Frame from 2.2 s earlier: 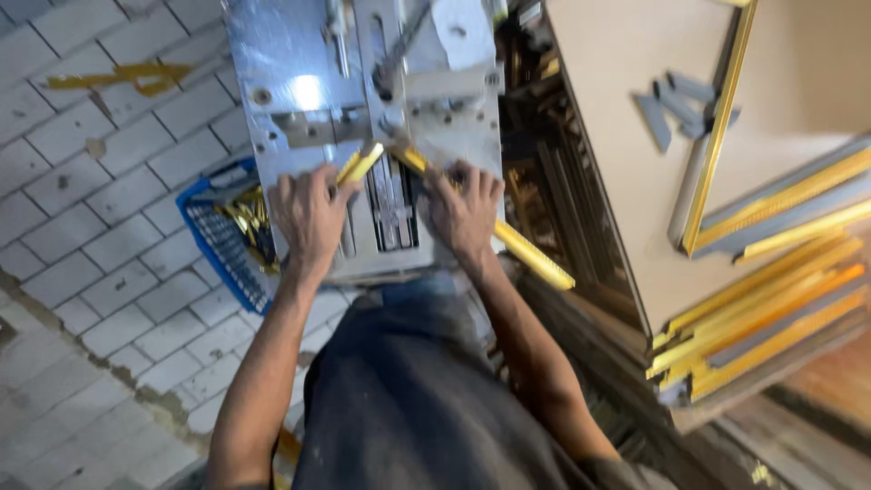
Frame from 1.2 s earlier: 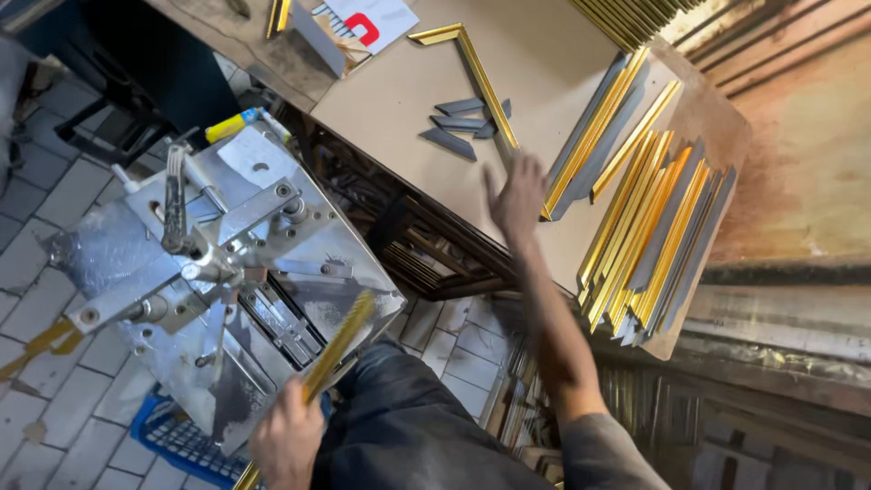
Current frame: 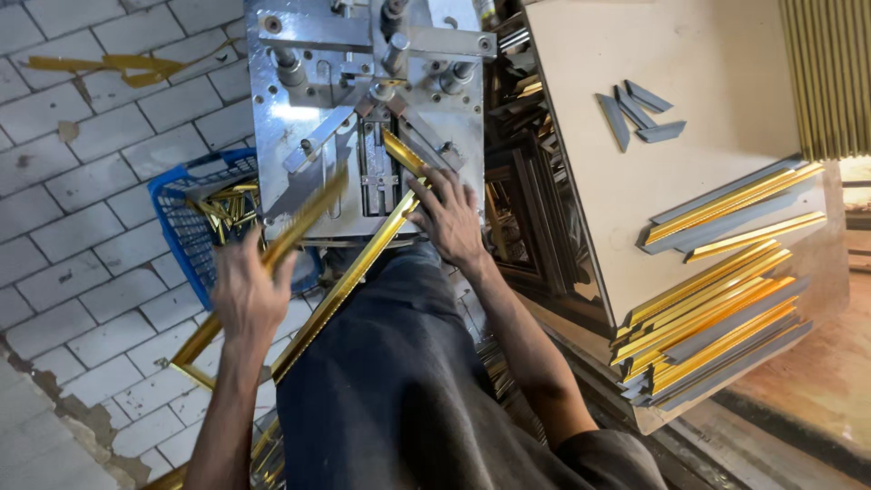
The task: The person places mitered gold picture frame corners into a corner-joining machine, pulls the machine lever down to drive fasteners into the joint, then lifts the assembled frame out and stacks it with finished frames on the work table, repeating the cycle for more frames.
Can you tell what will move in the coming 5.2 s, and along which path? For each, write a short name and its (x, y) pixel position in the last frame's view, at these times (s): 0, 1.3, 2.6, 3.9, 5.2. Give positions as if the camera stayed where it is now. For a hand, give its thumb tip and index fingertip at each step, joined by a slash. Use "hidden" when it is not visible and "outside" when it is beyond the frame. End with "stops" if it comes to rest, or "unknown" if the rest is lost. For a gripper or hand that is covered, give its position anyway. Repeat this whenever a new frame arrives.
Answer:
gold picture frame assembly: (259, 269) (270, 221) (117, 259) (346, 233) (752, 135)
L-shaped gold frame half: (347, 282) (361, 222) hidden hidden hidden
left hand: (296, 263)/(277, 237) (351, 162)/(343, 146) (180, 133)/(199, 144) (345, 166)/(340, 148) (323, 207)/(307, 186)
right hand: (404, 219)/(410, 182) (413, 174)/(427, 147) (421, 180)/(430, 143) (413, 182)/(418, 155) (696, 159)/(715, 147)

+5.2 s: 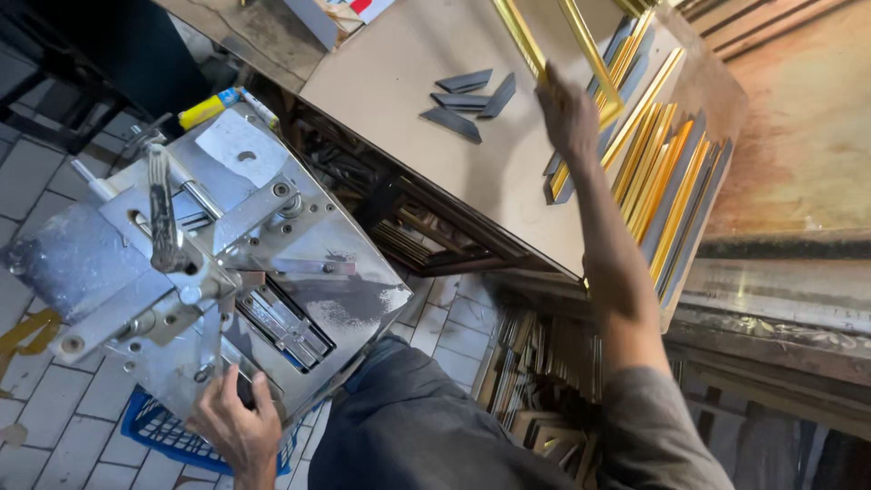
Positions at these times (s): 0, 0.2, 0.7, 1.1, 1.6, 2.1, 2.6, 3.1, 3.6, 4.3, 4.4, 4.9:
gold picture frame assembly: (561, 48) (521, 64) stops
short mitered molding piece: (464, 82) (464, 82) (391, 215) (266, 368) (264, 382) (218, 325) (225, 316) (224, 313) (248, 342) (355, 171) (370, 147) (444, 28)
long gold molding strip: hidden hidden hidden hidden (669, 177) (389, 279) (373, 277) (373, 277) (364, 300) (500, 121) stops
short mitered molding piece: (452, 124) (452, 124) (452, 124) (452, 124) (452, 124) (452, 124) (452, 124) (452, 124) (452, 124) (438, 127) (425, 147) (307, 377)
left hand: (256, 378)/(227, 375) (261, 381)/(234, 374) (271, 383)/(260, 356) (259, 358)/(255, 346) (266, 384)/(245, 371) (243, 340)/(232, 329) (244, 322)/(221, 327) (248, 322)/(224, 323) (247, 353)/(229, 358) (228, 371)/(192, 369) (250, 364)/(214, 370) (327, 372)/(294, 356)
right hand: (533, 93)/(541, 72) (492, 90)/(489, 66) (424, 223)/(413, 210) (544, 236)/(560, 217) (655, 215)/(661, 205) (400, 300)/(384, 285) (300, 284)/(296, 271) (302, 283)/(297, 273) (417, 313)/(396, 292) (453, 140)/(458, 133) (440, 178)/(438, 173) (589, 231)/(617, 207)

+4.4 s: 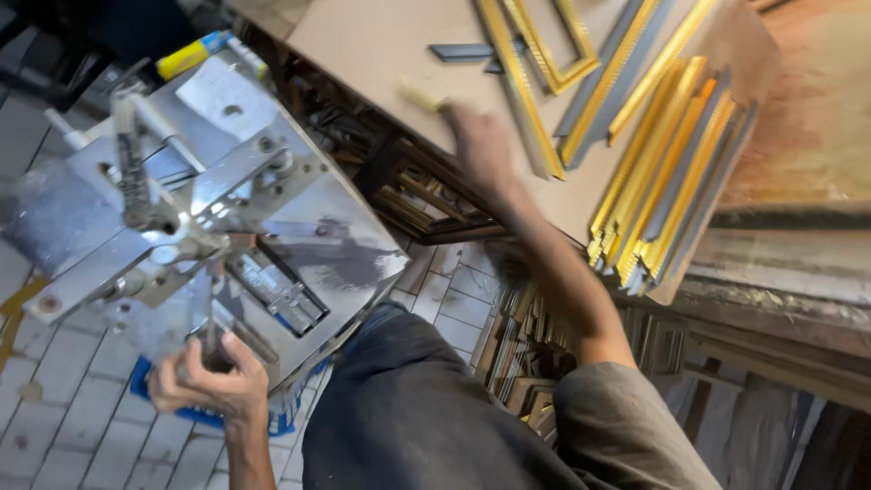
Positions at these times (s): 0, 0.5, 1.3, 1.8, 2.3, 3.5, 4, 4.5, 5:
short mitered molding piece: (362, 99) outside hidden hidden hidden hidden hidden hidden (371, 164)
long gold molding strip: (519, 82) (519, 82) (519, 82) (519, 82) (519, 82) (519, 82) (519, 82) (515, 22) (340, 286)
short mitered molding piece: (425, 101) (302, 339) (238, 303) (224, 265) (225, 266) (222, 252) (251, 470) outside outside
gold picture frame assembly: hidden hidden (412, 218) (350, 243) (350, 235) (371, 233) (328, 371) (288, 380) (284, 413)
left hand: (245, 326)/(208, 331) (324, 335)/(290, 319) (254, 327)/(239, 323) (242, 280)/(218, 277) (243, 282)/(222, 279) (236, 275)/(233, 271) (345, 341)/(336, 321) (283, 363)/(271, 366) (293, 384)/(277, 404)
right hand: (441, 136)/(439, 130) (598, 195)/(629, 169) (515, 251)/(498, 241) (441, 263)/(424, 243) (412, 252)/(394, 234) (297, 235)/(290, 195) (388, 323)/(386, 289) (531, 98)/(545, 110) (366, 294)/(352, 270)

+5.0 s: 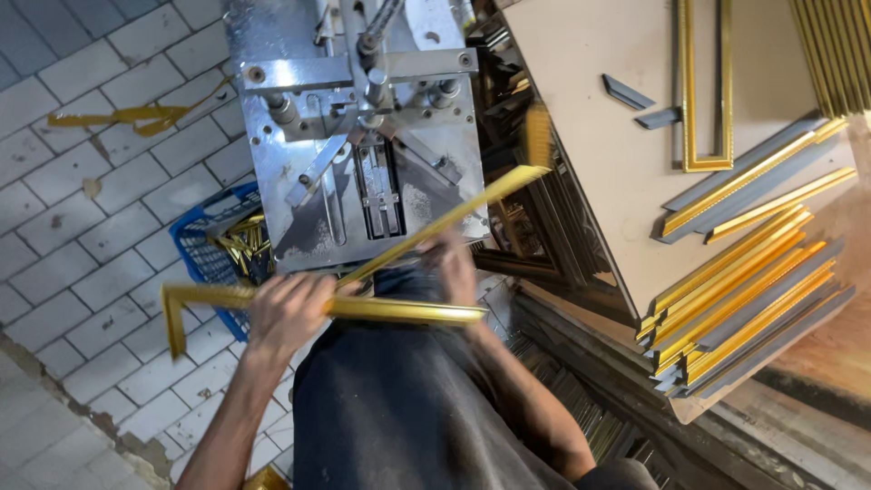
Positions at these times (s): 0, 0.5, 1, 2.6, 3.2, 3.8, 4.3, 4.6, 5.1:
short mitered molding piece: (538, 136) (400, 163) (398, 159) hidden hidden hidden hidden hidden hidden
long gold molding strip: (435, 229) (354, 291) (360, 247) hidden hidden hidden hidden hidden hidden
short mitered molding piece: (173, 321) (205, 410) (219, 351) hidden hidden hidden hidden hidden hidden
gold picture frame assembly: (327, 305) (275, 277) (283, 246) (130, 336) (335, 264) (315, 244) (318, 249) (314, 249) (320, 294)
left hand: (348, 286)/(325, 294) (304, 275)/(287, 253) (344, 199)/(338, 175) (4, 452)/outside (368, 213)/(346, 187) (346, 187)/(332, 179) (348, 188)/(310, 160) (350, 181)/(312, 155) (297, 285)/(261, 282)
right hand: (447, 251)/(442, 229) (409, 230)/(413, 190) (408, 191)/(414, 161) (406, 196)/(416, 166) (406, 190)/(414, 168) (401, 202)/(404, 164) (400, 202)/(415, 171) (403, 197)/(417, 158) (416, 275)/(414, 256)

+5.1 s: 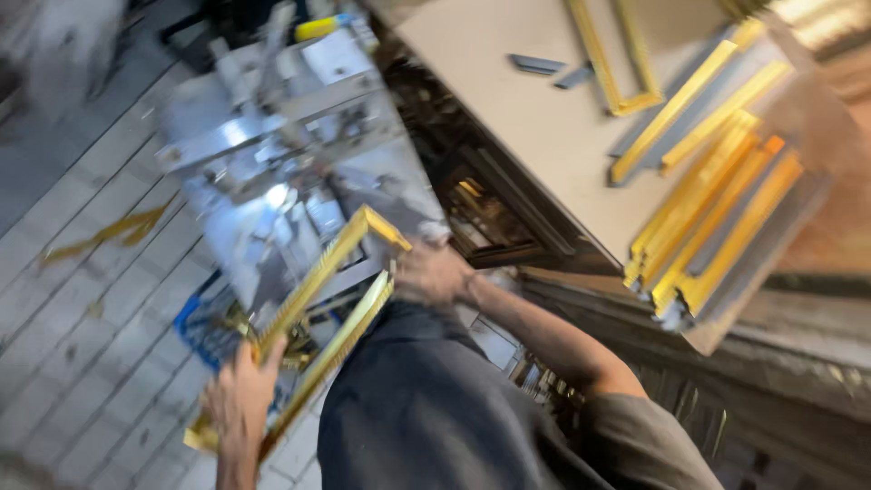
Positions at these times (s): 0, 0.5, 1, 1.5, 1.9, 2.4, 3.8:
gold picture frame assembly: (306, 333) (649, 59) (613, 49) stops
short mitered molding piece: (536, 64) (536, 64) (520, 71) (353, 249) (309, 273) (305, 262) (274, 196)
long gold molding strip: hidden hidden hidden hidden (694, 208) (729, 146) (415, 191)
left hand: (285, 333)/(252, 341) (278, 269)/(249, 261) (298, 279)/(274, 268) (349, 263)/(358, 260) (317, 289)/(303, 276) (299, 289)/(289, 274) (294, 229)/(259, 208)
right hand: (393, 289)/(386, 271) (625, 98)/(645, 69) (531, 75)/(533, 71) (517, 224)/(515, 198) (661, 210)/(676, 217) (658, 224)/(652, 226) (429, 206)/(416, 186)

